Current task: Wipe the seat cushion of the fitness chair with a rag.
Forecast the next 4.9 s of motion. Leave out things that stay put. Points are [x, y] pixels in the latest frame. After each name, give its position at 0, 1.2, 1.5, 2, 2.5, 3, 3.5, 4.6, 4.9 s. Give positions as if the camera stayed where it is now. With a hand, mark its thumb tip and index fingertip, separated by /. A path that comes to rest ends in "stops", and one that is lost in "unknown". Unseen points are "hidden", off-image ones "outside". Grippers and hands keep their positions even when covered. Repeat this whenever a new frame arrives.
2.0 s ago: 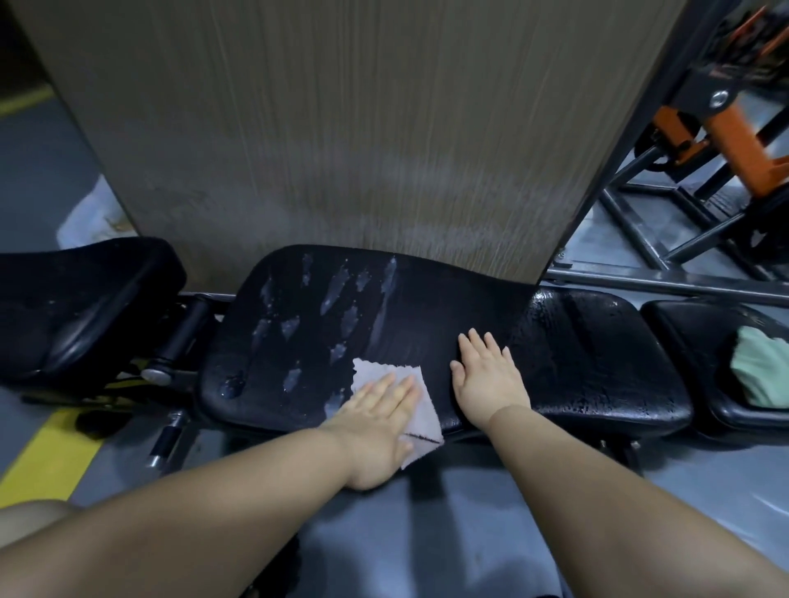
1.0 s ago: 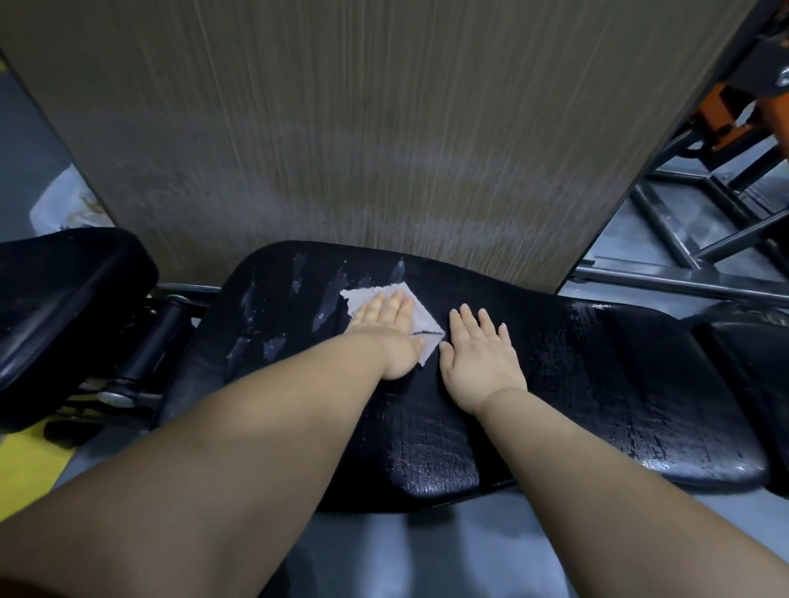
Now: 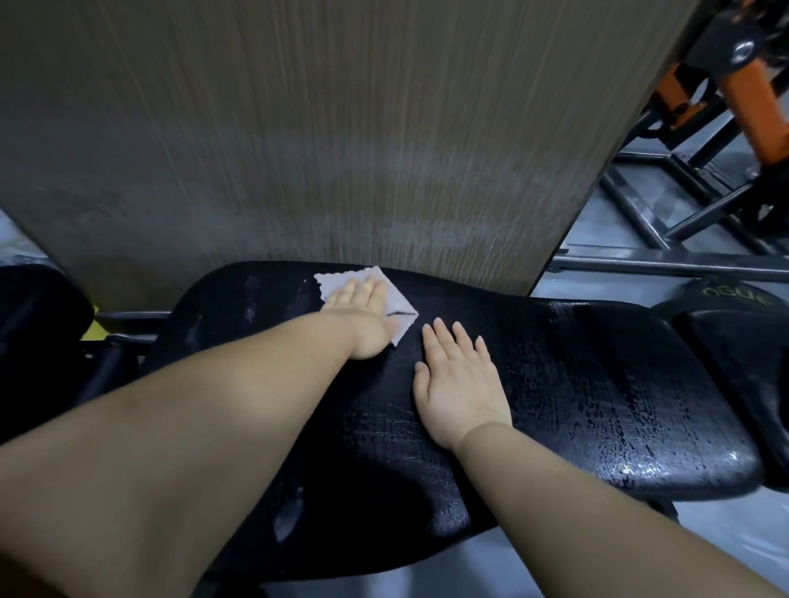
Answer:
pale pinkish-gray rag: [370, 300] [323, 455] [328, 386] [338, 307] [344, 279] [319, 366] [268, 496] [268, 324] [270, 290]
left hand: [391, 315]/[379, 280] [346, 476]/[340, 411] [349, 399]/[339, 351] [356, 317]/[344, 283] [358, 287]/[347, 255] [335, 382]/[336, 336] [286, 523]/[295, 446] [284, 335]/[275, 298] [287, 302]/[274, 269]
right hand: [421, 358]/[428, 320] [382, 408]/[391, 364] [385, 396]/[387, 357] [384, 366]/[389, 323] [385, 363]/[387, 324] [387, 364]/[390, 326] [373, 385]/[385, 345] [326, 354]/[345, 312] [325, 352]/[342, 311]

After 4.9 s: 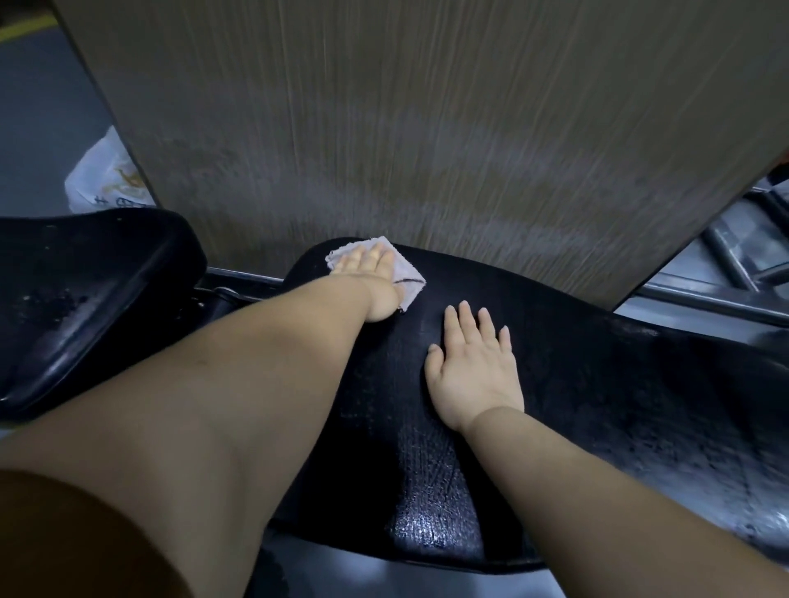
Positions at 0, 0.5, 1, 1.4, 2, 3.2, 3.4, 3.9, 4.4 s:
pale pinkish-gray rag: [378, 269] [355, 347] [332, 397] [347, 297] [356, 254] [315, 327] [329, 285] [336, 266] [280, 376]
left hand: [395, 284]/[383, 249] [375, 367]/[370, 318] [353, 417]/[350, 359] [367, 313]/[354, 274] [369, 265]/[357, 232] [333, 343]/[325, 298] [346, 300]/[334, 262] [341, 279]/[329, 244] [288, 397]/[276, 342]
right hand: [436, 340]/[453, 302] [437, 341]/[453, 303] [418, 374]/[431, 331] [408, 364]/[424, 319] [399, 344]/[412, 302] [400, 347]/[414, 307] [400, 346]/[413, 305] [401, 343]/[412, 303] [404, 351]/[416, 311]

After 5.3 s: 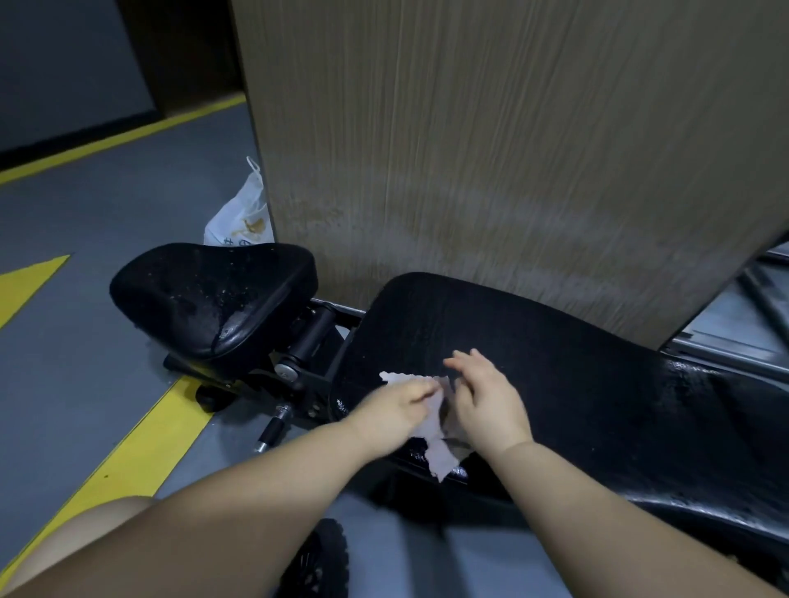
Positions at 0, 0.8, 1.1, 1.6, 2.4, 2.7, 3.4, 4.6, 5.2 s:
pale pinkish-gray rag: [434, 419] [555, 413] [542, 406] [564, 413] [549, 404] [596, 394] [589, 378] [497, 414] [495, 395]
left hand: [426, 401]/[437, 377] [418, 397]/[417, 355] [416, 396]/[416, 353] [415, 395]/[416, 353] [415, 394]/[417, 353] [415, 394]/[419, 352] [415, 394]/[417, 354] [483, 392]/[477, 390] [491, 343]/[478, 340]
right hand: [462, 376]/[444, 357] [555, 423]/[557, 390] [530, 420]/[541, 394] [557, 420]/[563, 388] [545, 414]/[548, 381] [583, 398]/[597, 384] [583, 381]/[594, 361] [499, 448]/[506, 439] [507, 371]/[494, 392]

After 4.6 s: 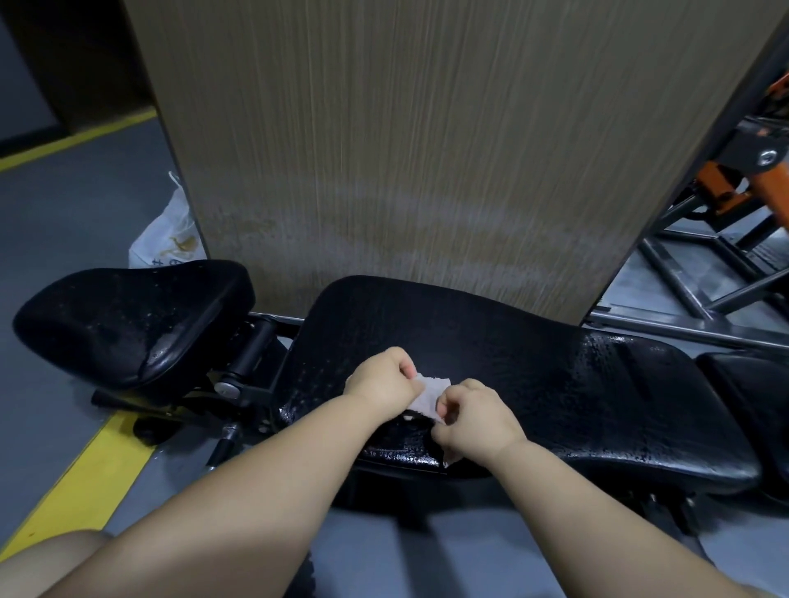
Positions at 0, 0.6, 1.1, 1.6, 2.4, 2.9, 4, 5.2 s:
pale pinkish-gray rag: [430, 399] [424, 381] [421, 374] [426, 368] [380, 364] [359, 406] [319, 338] [331, 306]
left hand: [416, 380]/[410, 379] [416, 333]/[407, 333] [391, 384]/[384, 361] [410, 342]/[422, 347] [366, 336]/[349, 337] [343, 364]/[336, 352] [279, 336]/[292, 336] [281, 343]/[295, 334]
right hand: [435, 430]/[440, 421] [432, 357]/[423, 379] [463, 332]/[440, 336] [448, 335]/[438, 328] [403, 348]/[407, 353] [381, 378]/[384, 372] [301, 356]/[293, 329] [314, 318]/[313, 297]

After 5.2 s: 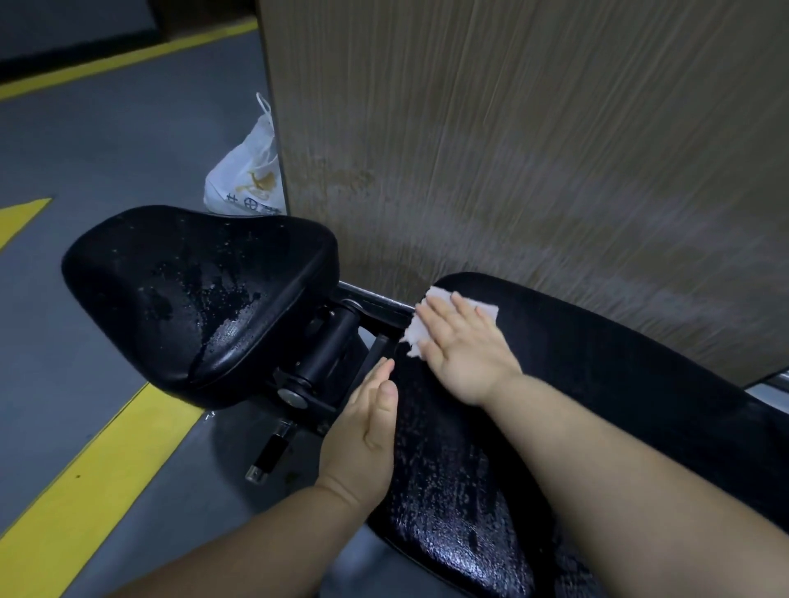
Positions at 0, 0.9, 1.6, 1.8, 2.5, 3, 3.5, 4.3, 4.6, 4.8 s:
pale pinkish-gray rag: [445, 319] [453, 461] [514, 334] [519, 314] [521, 531] [562, 387] [578, 332] [639, 525] [641, 410] [640, 363]
left hand: [386, 385]/[396, 354] [413, 399]/[398, 354] [417, 405]/[400, 350] [416, 405]/[401, 351] [445, 413]/[431, 363] [494, 403]/[486, 353] [497, 395]/[491, 348] [547, 417]/[531, 365] [569, 420]/[551, 363] [567, 418]/[552, 364]
right hand: [422, 334]/[421, 299] [416, 503]/[413, 438] [488, 345]/[489, 310] [495, 320]/[499, 290] [498, 582]/[486, 518] [534, 398]/[532, 354] [552, 339]/[555, 307] [619, 564]/[583, 470] [610, 418]/[609, 373] [611, 368]/[615, 334]

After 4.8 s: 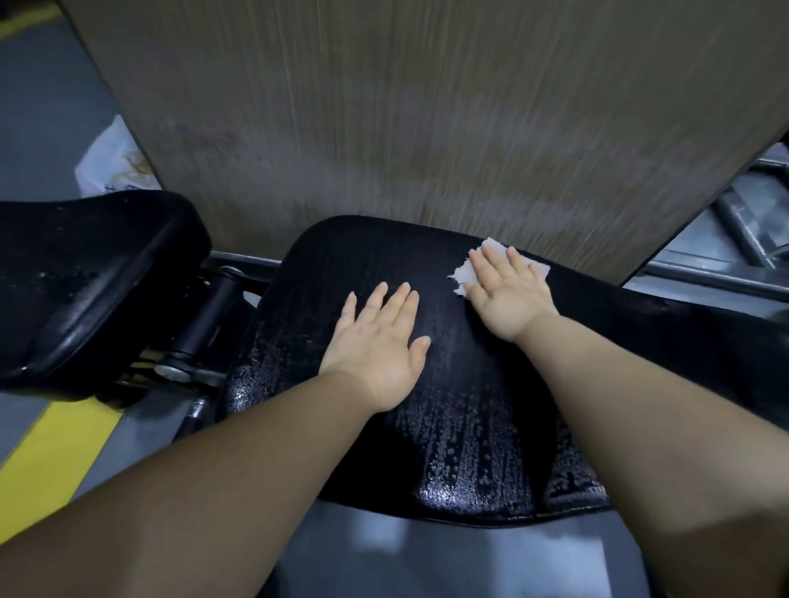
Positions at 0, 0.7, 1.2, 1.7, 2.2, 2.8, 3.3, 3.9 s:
pale pinkish-gray rag: [497, 270] [524, 433] [533, 363] [542, 277] [574, 352] [621, 385] [609, 300] [656, 380]
left hand: [423, 330]/[411, 285] [424, 329]/[412, 286] [478, 352]/[462, 302] [493, 330]/[481, 285] [492, 328]/[482, 285] [545, 350]/[526, 302] [548, 347]/[532, 299] [551, 347]/[532, 300]
right hand: [470, 279]/[476, 249] [495, 463]/[492, 414] [503, 383]/[497, 332] [514, 284]/[519, 254] [544, 360]/[542, 324] [599, 404]/[583, 348] [581, 305]/[585, 274] [635, 399]/[616, 345]

